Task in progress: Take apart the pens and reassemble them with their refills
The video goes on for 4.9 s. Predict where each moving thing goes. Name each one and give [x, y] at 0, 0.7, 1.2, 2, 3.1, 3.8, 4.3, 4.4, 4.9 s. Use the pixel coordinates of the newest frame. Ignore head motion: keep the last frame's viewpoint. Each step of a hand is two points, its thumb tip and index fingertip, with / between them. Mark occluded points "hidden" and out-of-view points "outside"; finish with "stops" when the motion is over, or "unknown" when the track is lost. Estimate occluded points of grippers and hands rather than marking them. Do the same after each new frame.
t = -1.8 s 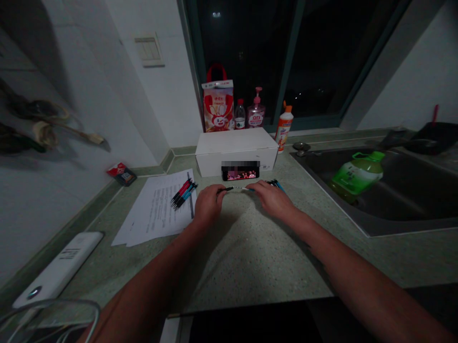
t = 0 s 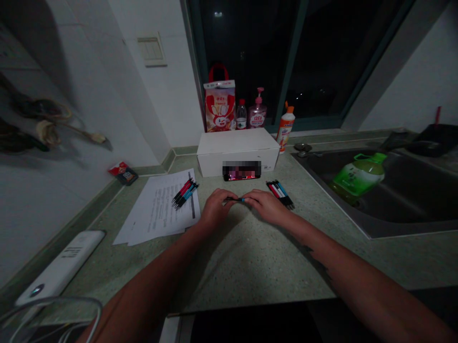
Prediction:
blue pen: [241, 200] [244, 199] [244, 198] [244, 197] [249, 192] [250, 192] [284, 175] [287, 175] [280, 182]
blue pen: [185, 195] [185, 195] [185, 195] [185, 195] [185, 195] [185, 195] [185, 195] [185, 195] [193, 186]
left hand: [234, 201]/[237, 199] [233, 197]/[233, 192] [235, 198]/[233, 195] [235, 197]/[235, 197] [238, 204]/[237, 200] [241, 207]/[238, 202] [227, 193]/[226, 187] [222, 190]/[221, 186] [195, 188]/[189, 185]
right hand: [245, 200]/[241, 202] [245, 199]/[243, 202] [246, 198]/[243, 200] [246, 197]/[244, 198] [253, 183]/[252, 176] [253, 184]/[252, 171] [283, 175]/[281, 171] [287, 177]/[286, 173] [272, 182]/[282, 177]

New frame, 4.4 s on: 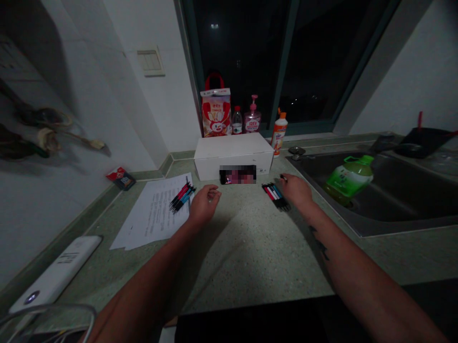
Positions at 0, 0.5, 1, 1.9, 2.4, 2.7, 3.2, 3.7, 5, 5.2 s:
blue pen: [283, 178] [276, 185] [277, 187] [281, 192] stops
blue pen: [183, 198] [190, 190] [191, 189] [240, 197] [240, 202] [239, 203] [244, 201] [244, 199] [240, 203] [241, 202]
black pen grip section: hidden hidden hidden [229, 198] [232, 201] [232, 203] [233, 202] [229, 201] [220, 201] [221, 202]
left hand: [219, 194]/[218, 189] [192, 192]/[187, 189] [185, 193]/[185, 194] [227, 201]/[229, 198] [230, 202]/[231, 203] [230, 201]/[229, 208] [228, 200]/[227, 210] [232, 203]/[232, 202] [225, 201]/[226, 202] [226, 201]/[227, 202]
right hand: [282, 179]/[281, 176] [268, 185]/[278, 180] [265, 186]/[271, 181] [247, 195]/[244, 199] [244, 200]/[246, 208] [243, 202]/[243, 210] [241, 205]/[240, 203] [242, 202]/[242, 200] [243, 203]/[238, 202] [244, 203]/[240, 199]

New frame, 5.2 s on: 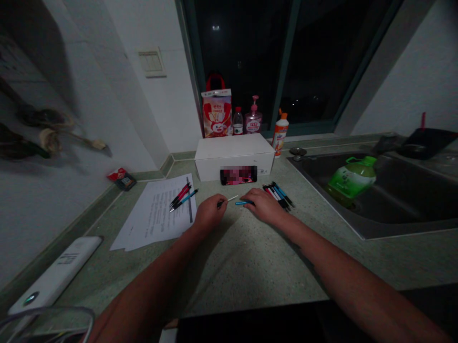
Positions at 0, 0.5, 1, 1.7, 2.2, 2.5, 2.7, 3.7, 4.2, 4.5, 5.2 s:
black pen grip section: [221, 203] [226, 206] [223, 205] [236, 205] [238, 198] [237, 198] [238, 197] [242, 202] [244, 206] [243, 219] [242, 204]
thin white pen refill: [233, 198] [237, 203] [239, 202] [241, 206] [243, 211] stops
left hand: [226, 202]/[228, 203] [233, 208]/[235, 201] [229, 205]/[230, 205] [237, 208]/[238, 200] [232, 200]/[231, 199] [230, 200]/[230, 198] [231, 199]/[230, 198] [235, 204]/[235, 204] [227, 204]/[229, 203] [225, 211]/[228, 210] [237, 207]/[236, 206]
right hand: [245, 203]/[241, 199] [245, 202]/[244, 203] [256, 198]/[254, 202] [241, 212]/[238, 206] [244, 198]/[245, 203] [244, 198]/[245, 202] [244, 200]/[242, 198] [238, 205]/[238, 205] [242, 210]/[241, 207] [243, 221]/[240, 216] [241, 209]/[242, 206]

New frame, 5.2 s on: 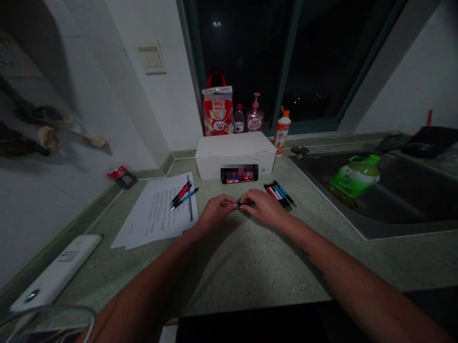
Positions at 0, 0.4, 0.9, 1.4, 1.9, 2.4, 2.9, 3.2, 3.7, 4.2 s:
black pen grip section: [243, 203] [244, 202] [242, 201] [240, 202] [242, 202] [246, 219] stops
left hand: [238, 206]/[236, 205] [237, 205]/[236, 203] [235, 204]/[235, 201] [235, 204]/[235, 201] [235, 204]/[236, 203] [238, 218]/[239, 217] [230, 207]/[231, 209] [229, 208]/[230, 211] [239, 208]/[241, 205] [238, 207]/[240, 209]
right hand: [242, 208]/[242, 205] [241, 207]/[239, 201] [241, 204]/[241, 201] [243, 202]/[242, 205] [241, 207]/[240, 203] [250, 211]/[250, 210] [254, 208]/[253, 211] [253, 208]/[254, 210] [248, 202]/[247, 201] [250, 202]/[249, 201]

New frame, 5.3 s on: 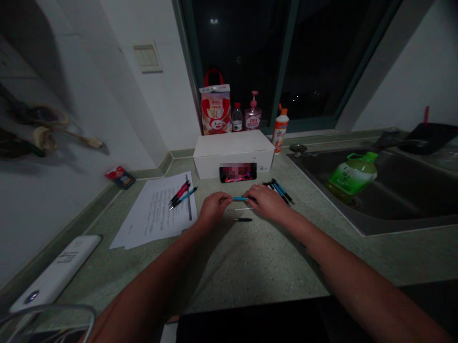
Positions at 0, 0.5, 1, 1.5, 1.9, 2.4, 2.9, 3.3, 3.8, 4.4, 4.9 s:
blue pen: [240, 199] [240, 201] [240, 195] [249, 186] [249, 189] [245, 192] [251, 187] [248, 189] [248, 190] [238, 195] [241, 199]
black pen grip section: [245, 219] [245, 219] [245, 219] [245, 219] [245, 219] [245, 219] [239, 205] [220, 188] [221, 189] [229, 195] [232, 199]
thin white pen refill: [243, 209] [243, 209] [243, 209] [244, 204] [234, 191] [236, 190] [240, 178] [235, 185] [234, 188] hidden hidden
left hand: [231, 199]/[232, 201] [232, 199]/[230, 200] [231, 197]/[230, 195] [231, 205]/[231, 206] [222, 195]/[223, 197] [230, 197]/[227, 185] [236, 208]/[237, 205] [218, 190]/[219, 189] [218, 190]/[219, 189] [227, 197]/[230, 195] [229, 201]/[231, 200]
right hand: [247, 200]/[244, 200] [245, 202]/[242, 201] [244, 200]/[241, 197] [253, 191]/[248, 187] [258, 191]/[247, 187] [254, 199]/[237, 189] [256, 192]/[243, 179] [256, 195]/[239, 186] [259, 197]/[239, 188] [251, 199]/[234, 194] [245, 200]/[237, 200]

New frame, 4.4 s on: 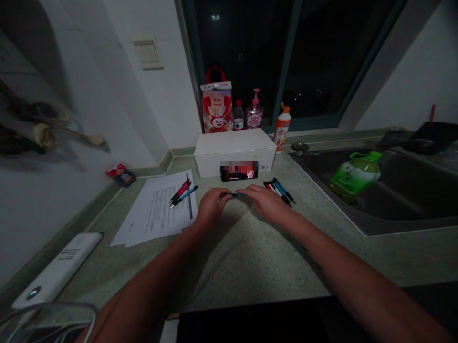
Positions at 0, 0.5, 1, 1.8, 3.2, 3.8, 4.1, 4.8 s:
blue pen: [239, 194] [242, 199] [241, 198] [243, 198] [246, 192] [247, 194] [247, 194] [264, 188]
black pen grip section: [230, 194] [233, 199] [233, 198] [235, 198] [239, 200] [239, 203] [239, 203] hidden
left hand: [228, 196]/[231, 194] [230, 200]/[232, 199] [231, 198]/[231, 194] [230, 197]/[230, 195] [239, 207]/[238, 202] [240, 209]/[238, 203] [239, 208]/[239, 202] [228, 197]/[229, 192]
right hand: [252, 198]/[235, 193] [246, 199]/[238, 199] [246, 199]/[238, 198] [246, 198]/[238, 198] [250, 184]/[249, 175] [251, 184]/[247, 174] [247, 188]/[247, 174] [265, 194]/[264, 188]

